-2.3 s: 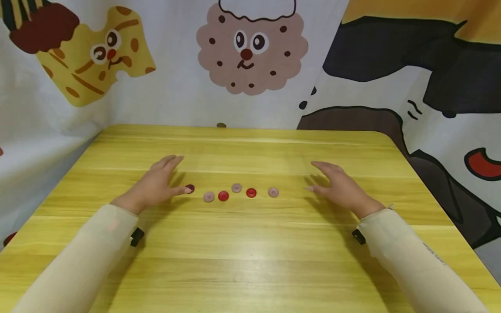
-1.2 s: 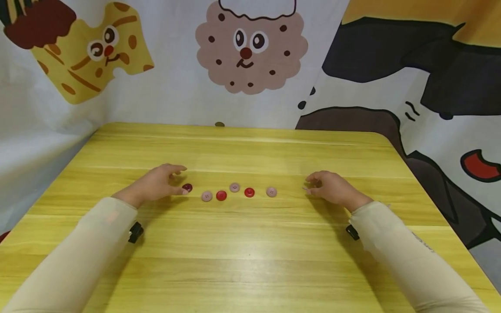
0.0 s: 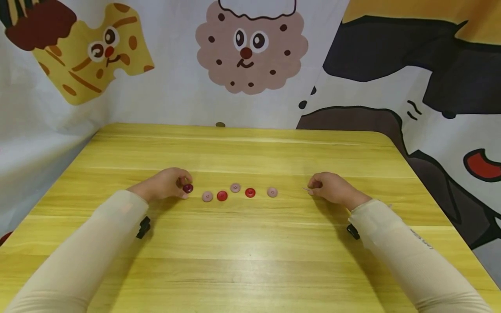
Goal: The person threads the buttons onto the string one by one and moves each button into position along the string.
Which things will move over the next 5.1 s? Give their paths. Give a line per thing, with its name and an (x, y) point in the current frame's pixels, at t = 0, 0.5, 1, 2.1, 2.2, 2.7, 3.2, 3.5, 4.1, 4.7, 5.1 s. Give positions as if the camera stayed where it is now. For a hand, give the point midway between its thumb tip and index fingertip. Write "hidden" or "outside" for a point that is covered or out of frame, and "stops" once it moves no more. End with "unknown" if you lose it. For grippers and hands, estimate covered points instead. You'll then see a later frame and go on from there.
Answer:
dark red button: (188, 188) (188, 187) (188, 188) (188, 186) (188, 186) (187, 181) (189, 176) (195, 173) (207, 170) (222, 167) (232, 165)
thin pink string: (308, 189) (308, 188) (307, 188) (309, 188) (309, 187) (307, 185) (306, 182) (306, 181) (305, 180) (305, 176) (302, 175)
left hand: (191, 190) (190, 192) (190, 193) (190, 191) (190, 190) (188, 184) (192, 180) (197, 176) (209, 173) (225, 170) (234, 168)
right hand: (311, 192) (310, 190) (310, 191) (312, 190) (312, 188) (311, 186) (310, 182) (311, 182) (308, 180) (309, 175) (305, 174)

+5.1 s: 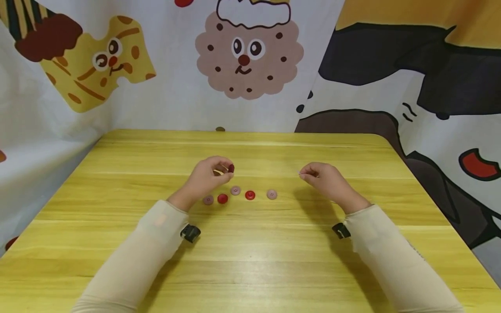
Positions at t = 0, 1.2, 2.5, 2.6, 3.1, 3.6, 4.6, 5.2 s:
dark red button: (231, 168) (247, 162) (265, 165) (266, 166) (271, 170) (273, 170) stops
thin pink string: (300, 177) (309, 195) (300, 193) (299, 194) (298, 195) (296, 194) stops
left hand: (234, 171) (250, 164) (269, 168) (270, 168) (275, 171) stops
right hand: (303, 176) (295, 171) (288, 172) (287, 172) (284, 175) stops

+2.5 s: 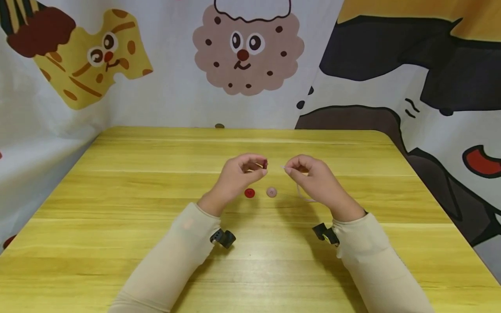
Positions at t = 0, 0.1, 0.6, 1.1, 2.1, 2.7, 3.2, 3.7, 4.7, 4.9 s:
dark red button: (265, 163) (266, 165) (271, 168) (272, 169) (274, 169) (275, 170) (275, 170) (274, 169) stops
thin pink string: (300, 192) (299, 192) (298, 193) (296, 193) (294, 193) (293, 193) (292, 193) stops
left hand: (269, 166) (270, 167) (274, 170) stops
right hand: (288, 170) (287, 171) (283, 173) (281, 173) stops

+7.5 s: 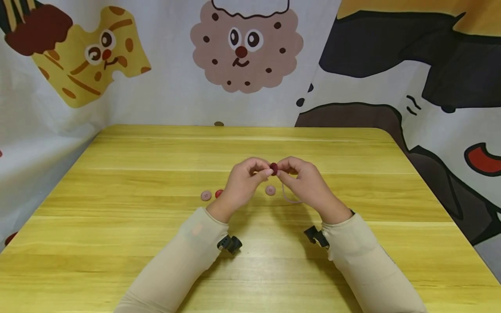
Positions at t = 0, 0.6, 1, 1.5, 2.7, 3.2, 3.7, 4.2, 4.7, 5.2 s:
dark red button: (273, 169) (274, 173) (268, 181) (271, 184) (273, 183) (275, 185) (274, 182) stops
thin pink string: (284, 193) (278, 197) stops
left hand: (272, 172) (273, 172) (272, 172) (275, 172) (270, 171) (267, 169) (254, 163) (239, 163) (226, 161) (216, 164)

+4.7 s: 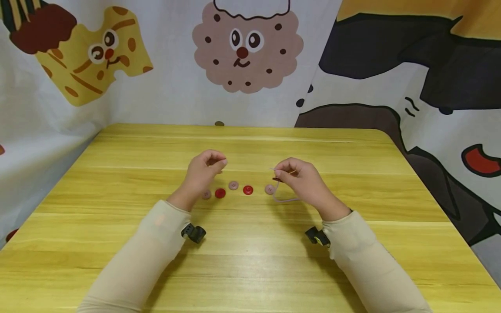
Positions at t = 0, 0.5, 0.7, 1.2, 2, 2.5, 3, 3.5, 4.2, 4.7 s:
left hand: (227, 160) (216, 163) (213, 165) (208, 171) (210, 185) (210, 193) stops

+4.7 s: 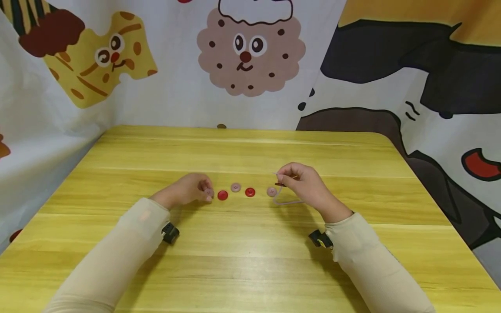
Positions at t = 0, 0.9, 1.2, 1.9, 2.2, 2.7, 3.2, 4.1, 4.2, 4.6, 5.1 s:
pale pink button: (210, 192) (218, 176) (223, 172) (235, 170) (240, 170) (247, 171) (253, 172) (263, 174) stops
left hand: (212, 195) (221, 179) (226, 176) (238, 174) (244, 172) (251, 174) (258, 174) (268, 176) stops

